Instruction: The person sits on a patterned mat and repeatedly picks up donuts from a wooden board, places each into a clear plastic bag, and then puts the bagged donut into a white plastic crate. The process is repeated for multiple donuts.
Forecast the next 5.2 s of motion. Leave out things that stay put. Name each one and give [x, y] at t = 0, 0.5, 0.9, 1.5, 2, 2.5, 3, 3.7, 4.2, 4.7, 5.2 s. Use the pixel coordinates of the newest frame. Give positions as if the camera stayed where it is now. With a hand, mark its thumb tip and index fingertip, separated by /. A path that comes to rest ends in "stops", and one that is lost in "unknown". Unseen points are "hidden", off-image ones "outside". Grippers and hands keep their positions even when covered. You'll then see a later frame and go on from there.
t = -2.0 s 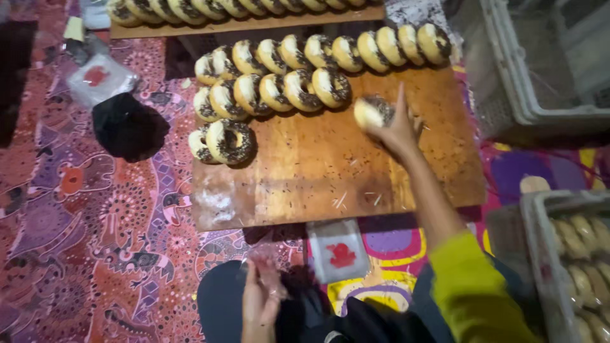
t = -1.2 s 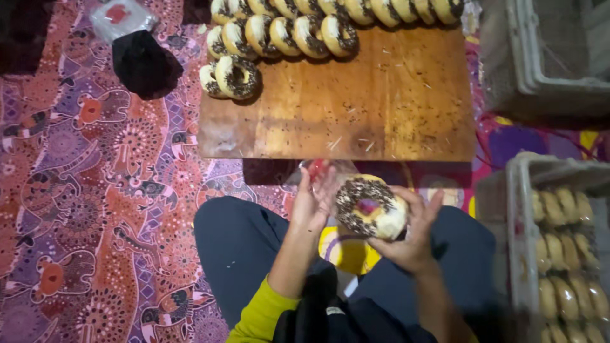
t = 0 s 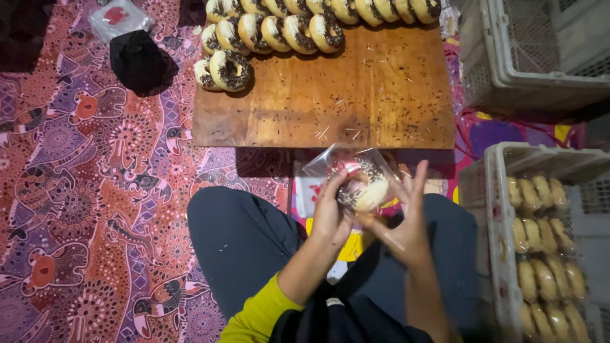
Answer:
donut with cream and chocolate sprinkles: [361, 186] [357, 199] [350, 220] [309, 262] [263, 223] [224, 222] [379, 176] stops
donut with cream and chocolate sprinkles: [231, 71] [231, 71] [231, 71] [231, 71] [231, 71] [231, 71] [231, 71] [231, 71] [231, 71] [272, 113] [281, 118]
clear plastic bag with red logo: [351, 178] [355, 197] [349, 218] [310, 271] [265, 227] [223, 223] [379, 176] stops
clear plastic bag with red logo: hidden hidden hidden hidden hidden hidden [320, 190] [318, 196] [205, 192] [183, 207] [233, 151]
left hand: [347, 174]/[354, 171] [335, 179]/[328, 168] [339, 213]/[353, 202] [331, 251]/[339, 249] [233, 210]/[244, 204] [211, 241]/[209, 239] [310, 207]/[301, 182] [309, 202]/[300, 174] [196, 193]/[211, 186] [176, 209]/[183, 201] [218, 161]/[231, 151]
right hand: [354, 212]/[420, 161] [368, 186]/[371, 170] [358, 222]/[352, 201] [363, 252]/[355, 206] [283, 189]/[276, 192] [252, 215]/[257, 215] [373, 175]/[379, 163] [305, 184]/[308, 180] [233, 171]/[233, 150] [276, 133]/[285, 83] [278, 146]/[314, 86]

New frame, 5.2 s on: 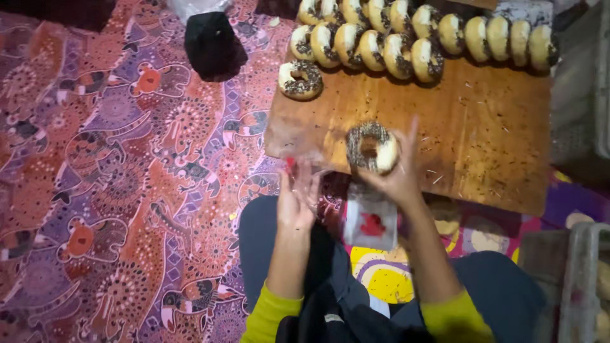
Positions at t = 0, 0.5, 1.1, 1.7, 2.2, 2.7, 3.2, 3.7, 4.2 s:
donut with cream and chocolate sprinkles: [372, 149] [395, 225] [432, 269] outside [430, 342] [385, 315] [276, 230] [401, 215] [447, 220]
clear plastic bag with red logo: [298, 166] [375, 211] [426, 258] outside outside [386, 322] [276, 232] [403, 215] [447, 220]
left hand: [278, 173]/[293, 163] [378, 208]/[375, 195] [413, 246]/[407, 230] [470, 323]/[471, 316] [428, 338]/[432, 331] [349, 283]/[379, 273] [260, 260]/[257, 260] [338, 259]/[328, 234] [354, 239]/[347, 204]
right hand: [357, 175]/[417, 120] [390, 249]/[468, 198] [459, 250]/[452, 242] [510, 337]/[522, 328] [486, 303]/[502, 273] [394, 295]/[389, 280] [305, 228]/[304, 227] [407, 221]/[409, 206] [358, 212]/[359, 206]

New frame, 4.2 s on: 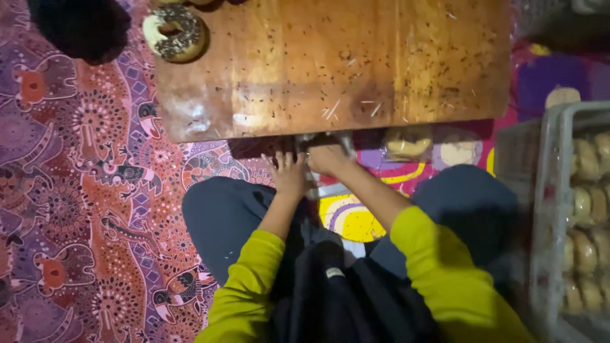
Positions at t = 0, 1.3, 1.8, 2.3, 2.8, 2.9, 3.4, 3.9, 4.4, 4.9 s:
donut with cream and chocolate sprinkles: [175, 33] [146, 50] [255, 103] [298, 198] [364, 220] [391, 245] [432, 340] outside [239, 257] [223, 245]
clear plastic bag with red logo: [324, 164] [190, 201] [219, 158] [287, 159] [354, 179] [372, 188] [407, 271] [369, 333] [258, 228] [234, 230]
left hand: [316, 188]/[301, 153] [160, 200]/[176, 191] [204, 171]/[211, 159] [277, 179]/[275, 158] [356, 210]/[357, 185] [359, 211]/[364, 190] [394, 259]/[401, 254] [385, 342]/[397, 331] [224, 241]/[229, 238] [232, 253]/[230, 245]
right hand: [314, 158]/[315, 151] [174, 83]/[190, 9] [272, 126]/[304, 62] [314, 216]/[363, 140] [397, 229]/[477, 200] [411, 230]/[448, 214] [419, 276]/[419, 263] [398, 309]/[376, 272] [278, 201]/[268, 202] [266, 212]/[265, 203]

